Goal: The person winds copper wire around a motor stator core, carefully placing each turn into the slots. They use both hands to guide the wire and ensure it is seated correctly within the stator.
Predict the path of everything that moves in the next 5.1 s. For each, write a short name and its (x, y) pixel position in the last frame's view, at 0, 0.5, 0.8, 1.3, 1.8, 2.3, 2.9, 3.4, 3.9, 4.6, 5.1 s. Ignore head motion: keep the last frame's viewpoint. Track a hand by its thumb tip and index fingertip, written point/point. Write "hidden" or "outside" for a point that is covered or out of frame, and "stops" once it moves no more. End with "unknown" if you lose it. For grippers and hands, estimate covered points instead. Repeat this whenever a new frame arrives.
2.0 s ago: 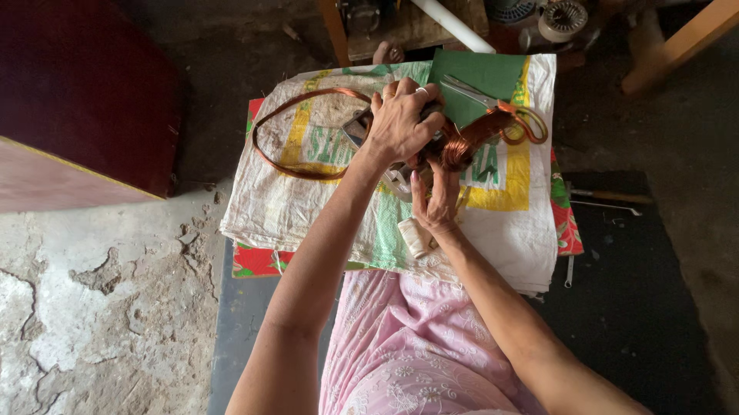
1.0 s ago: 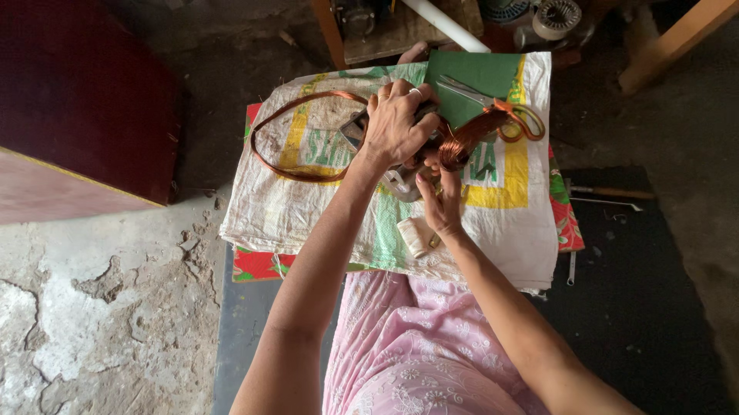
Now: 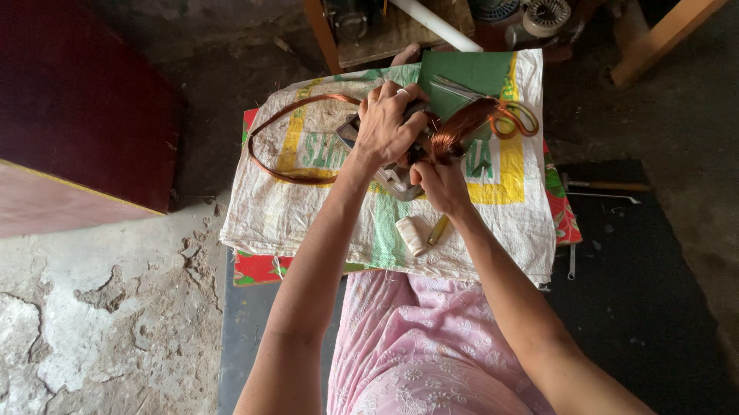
bundle of copper wire coils: (462, 127) (460, 127) (459, 127) (460, 133) (459, 141) (459, 141) (459, 141) (459, 141) hidden hidden hidden
left hand: (422, 119)/(422, 98) (420, 119)/(421, 99) (421, 120)/(422, 99) (419, 117)/(423, 102) (409, 109)/(426, 103) (402, 89)/(408, 81) (417, 181)/(364, 128) (402, 156)/(380, 127) (417, 159)/(382, 126) (414, 157)/(384, 126) (414, 158)/(385, 132)
right hand: (419, 162)/(413, 166) (414, 145)/(408, 149) (423, 154)/(416, 158) (423, 155)/(417, 155) (436, 205)/(429, 199) (390, 158)/(409, 73) (377, 143)/(414, 59) (378, 144)/(410, 66) stops

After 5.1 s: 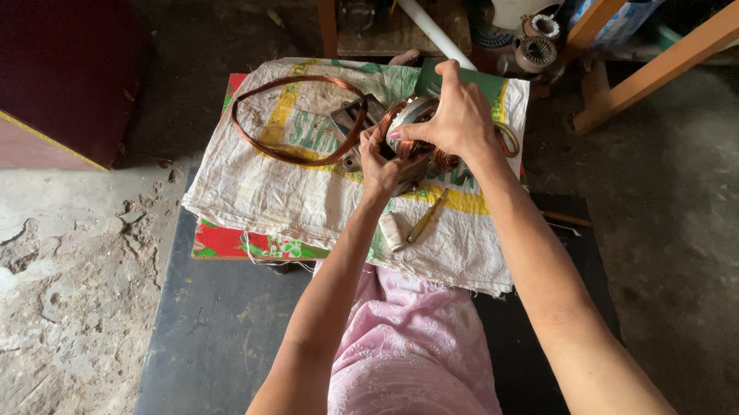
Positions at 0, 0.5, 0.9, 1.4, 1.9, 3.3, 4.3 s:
left hand: (419, 156)/(397, 126) (424, 157)/(394, 118) (423, 157)/(399, 121) (400, 72)/(393, 63) (429, 73)/(410, 54) (442, 82)/(411, 61) (439, 83)/(413, 72)
right hand: (397, 135)/(443, 71) (396, 134)/(442, 68) (399, 135)/(441, 70) (399, 142)/(440, 66) (418, 151)/(462, 56) (496, 135)/(484, 125) (460, 147)/(482, 125)

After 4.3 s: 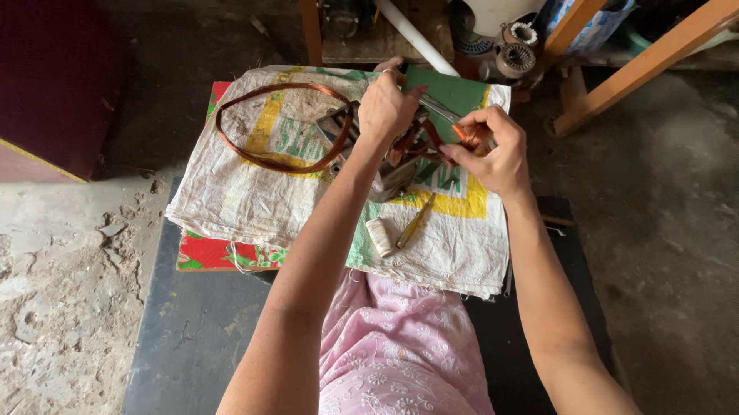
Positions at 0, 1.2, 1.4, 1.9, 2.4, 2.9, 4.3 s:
bundle of copper wire coils: (464, 144) (446, 169) (458, 160) (476, 151) (480, 150) (485, 152) (479, 151)
left hand: (424, 88)/(399, 77) (417, 89)/(400, 92) (418, 90)/(402, 92) (417, 91)/(403, 83) stops
right hand: (447, 149)/(467, 128) (455, 125)/(460, 140) (479, 113)/(480, 132) (502, 162)/(506, 150) (420, 182)/(412, 151) (420, 174)/(416, 142) (424, 181)/(418, 163)

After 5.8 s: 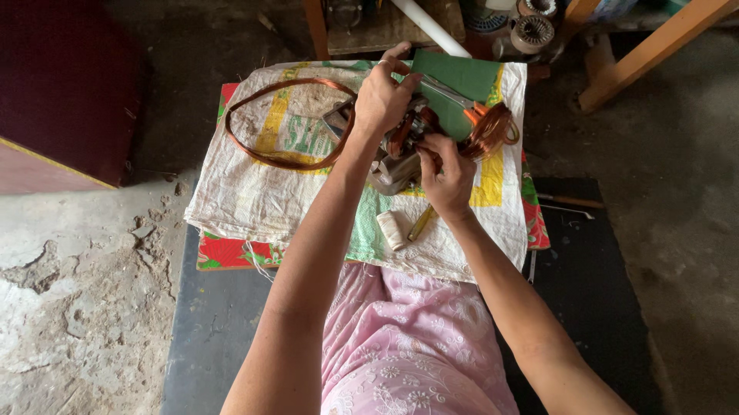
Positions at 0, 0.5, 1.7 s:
left hand: (418, 77)/(406, 63) (418, 77)/(407, 70) (416, 75)/(411, 46)
right hand: (422, 147)/(428, 137) (423, 137)/(421, 125) (423, 132)/(422, 122)

